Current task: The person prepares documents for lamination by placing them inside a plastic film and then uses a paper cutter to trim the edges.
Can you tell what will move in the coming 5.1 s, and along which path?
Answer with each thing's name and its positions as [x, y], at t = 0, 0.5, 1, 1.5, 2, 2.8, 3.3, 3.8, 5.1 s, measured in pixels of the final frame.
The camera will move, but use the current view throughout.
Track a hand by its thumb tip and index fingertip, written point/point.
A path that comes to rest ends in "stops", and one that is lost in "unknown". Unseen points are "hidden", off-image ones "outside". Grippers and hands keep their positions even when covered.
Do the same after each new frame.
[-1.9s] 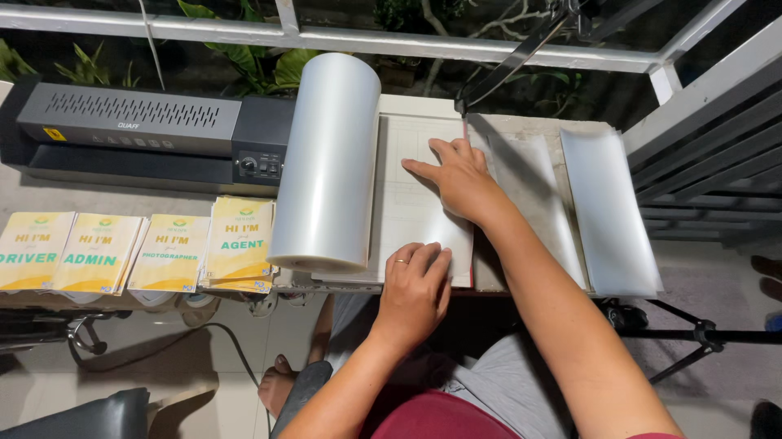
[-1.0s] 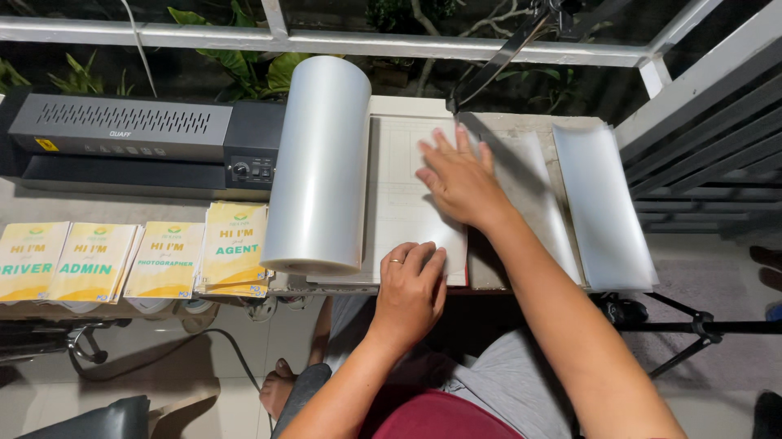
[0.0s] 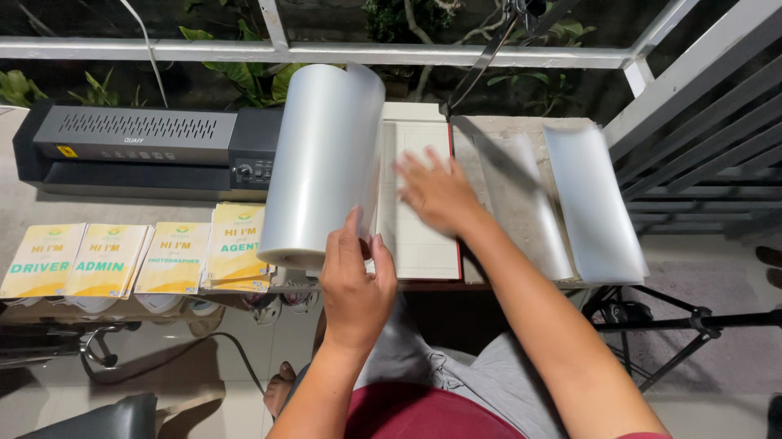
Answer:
roll of laminating film: [313, 168] [313, 168] [313, 168] [313, 168] [313, 168] [319, 172] [326, 170] [367, 170] [315, 171]
length of clear laminating film: [371, 165] [368, 168] [390, 169] [410, 186] [417, 198] [415, 201] [421, 199] [480, 203] [495, 205]
left hand: [369, 236]/[355, 208] [375, 242]/[362, 213] [388, 243]/[379, 216] [399, 250]/[396, 225] [446, 275]/[441, 254] [294, 270]/[269, 212] [305, 236]/[277, 202] [350, 241]/[317, 210] [302, 237]/[265, 217]
right hand: [401, 189]/[396, 166] [427, 161]/[445, 141] [453, 201]/[467, 220] [486, 230]/[486, 227] [485, 227]/[477, 219] [434, 180]/[436, 170] [444, 180]/[443, 171] [493, 181]/[490, 171] [515, 181]/[512, 173]

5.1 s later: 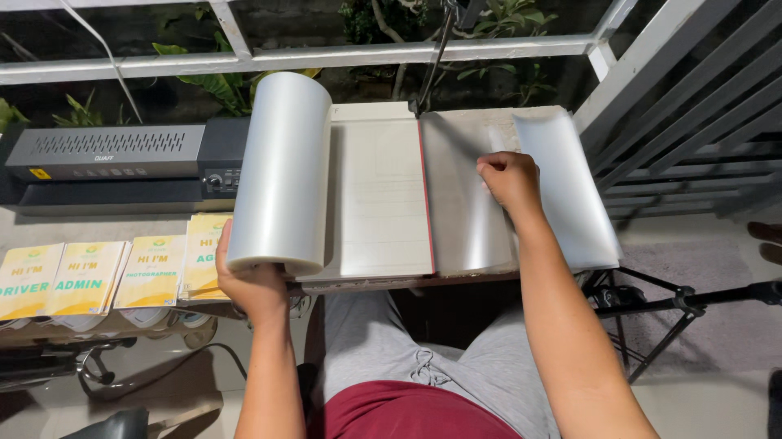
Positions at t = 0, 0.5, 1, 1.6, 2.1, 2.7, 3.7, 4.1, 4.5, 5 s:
left hand: [270, 239]/[231, 222] [269, 230]/[230, 215] [267, 231]/[219, 219] [282, 248]/[262, 244] [281, 252]/[263, 247] [284, 261]/[273, 257] [277, 255]/[258, 248] [278, 253]/[258, 243] [277, 248]/[252, 238] [279, 248]/[250, 237]
right hand: [485, 170]/[482, 162] [485, 171]/[481, 162] [480, 175]/[491, 152] [426, 284]/[436, 264] [422, 274]/[427, 258] [432, 274]/[434, 259] [430, 263]/[433, 253] [446, 261]/[442, 269] [464, 256]/[530, 213] [349, 213]/[352, 183]

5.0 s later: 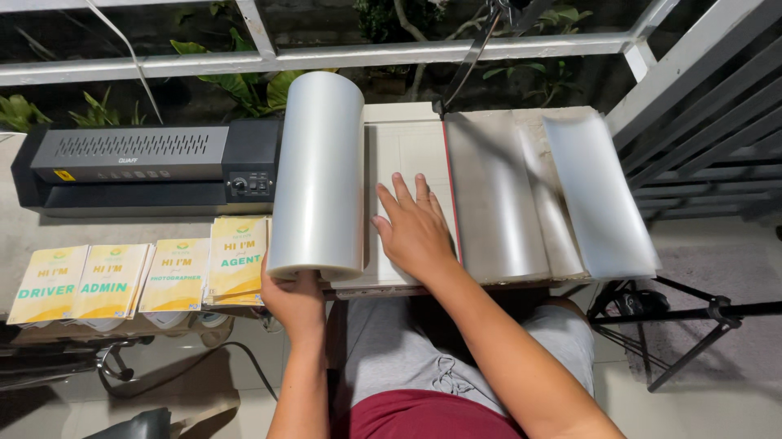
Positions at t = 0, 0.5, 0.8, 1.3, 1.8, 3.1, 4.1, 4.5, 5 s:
left hand: [307, 256]/[277, 244] [306, 256]/[278, 242] [309, 253]/[279, 241] [311, 254]/[276, 241] [315, 275]/[269, 233] [491, 265]/[485, 235] [474, 219]/[462, 211] [470, 228]/[458, 212] [468, 228]/[457, 211]
right hand: [377, 221]/[380, 189] [377, 210]/[377, 182] [377, 210]/[377, 181] [399, 223]/[402, 193] [563, 210]/[570, 196] [550, 187]/[550, 195] [531, 192]/[535, 181] [523, 189]/[526, 180] [520, 189]/[526, 176]

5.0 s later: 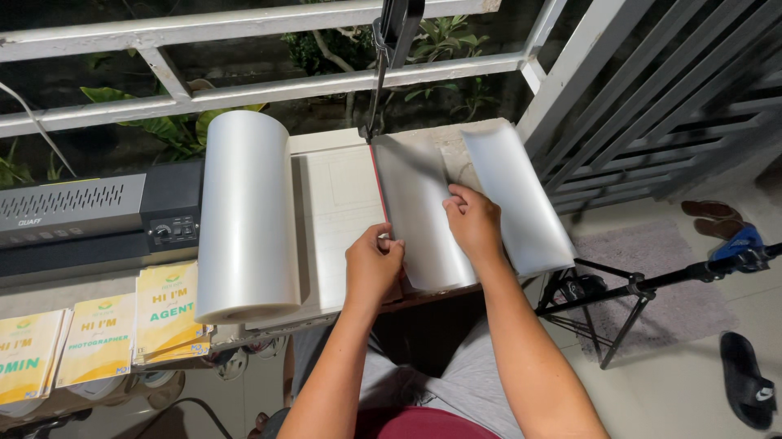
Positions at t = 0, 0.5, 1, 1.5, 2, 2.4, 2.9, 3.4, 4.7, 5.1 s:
left hand: [402, 245]/[391, 229] [400, 245]/[392, 228] [402, 242]/[392, 227] [404, 243]/[394, 226] [393, 254]/[374, 228] [240, 321]/[158, 301] [256, 299]/[220, 293] [250, 294]/[228, 286] [249, 297]/[216, 284] [246, 291]/[203, 284]

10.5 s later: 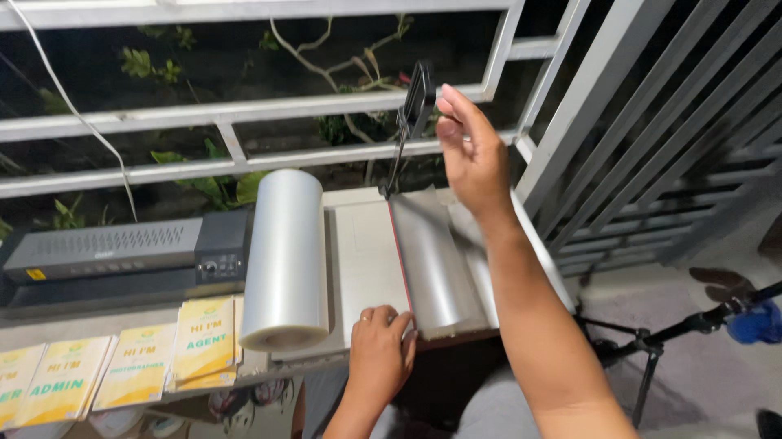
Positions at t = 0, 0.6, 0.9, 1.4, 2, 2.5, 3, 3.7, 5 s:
paper cutter's black blade arm: [411, 119] [410, 191] [421, 260] [420, 282] stops
left hand: [413, 335]/[409, 321] [412, 332]/[410, 322] [398, 324]/[402, 321] [397, 296]/[400, 281] [386, 237]/[381, 224] [387, 235]/[381, 216] [388, 237]/[381, 217] [390, 236]/[387, 218] [393, 271]/[399, 256]
right hand: [443, 123]/[445, 93] [449, 176]/[406, 170] [467, 318]/[429, 295] [446, 342]/[418, 328] [443, 355]/[417, 339] [444, 366]/[420, 351] [443, 369]/[419, 352] [437, 378]/[419, 357] [437, 391]/[422, 369]

